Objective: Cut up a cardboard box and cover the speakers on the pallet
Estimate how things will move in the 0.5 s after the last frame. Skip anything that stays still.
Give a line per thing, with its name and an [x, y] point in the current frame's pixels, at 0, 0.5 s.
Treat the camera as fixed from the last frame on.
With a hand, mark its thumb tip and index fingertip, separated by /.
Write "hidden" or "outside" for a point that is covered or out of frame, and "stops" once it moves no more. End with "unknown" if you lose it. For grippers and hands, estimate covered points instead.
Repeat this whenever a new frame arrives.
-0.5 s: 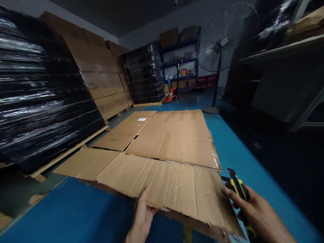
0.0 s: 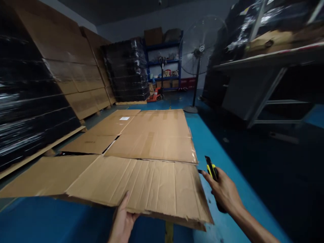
yellow and black utility knife: [214, 181] [205, 170]
right hand: [202, 170]/[208, 174] [196, 161]/[199, 161]

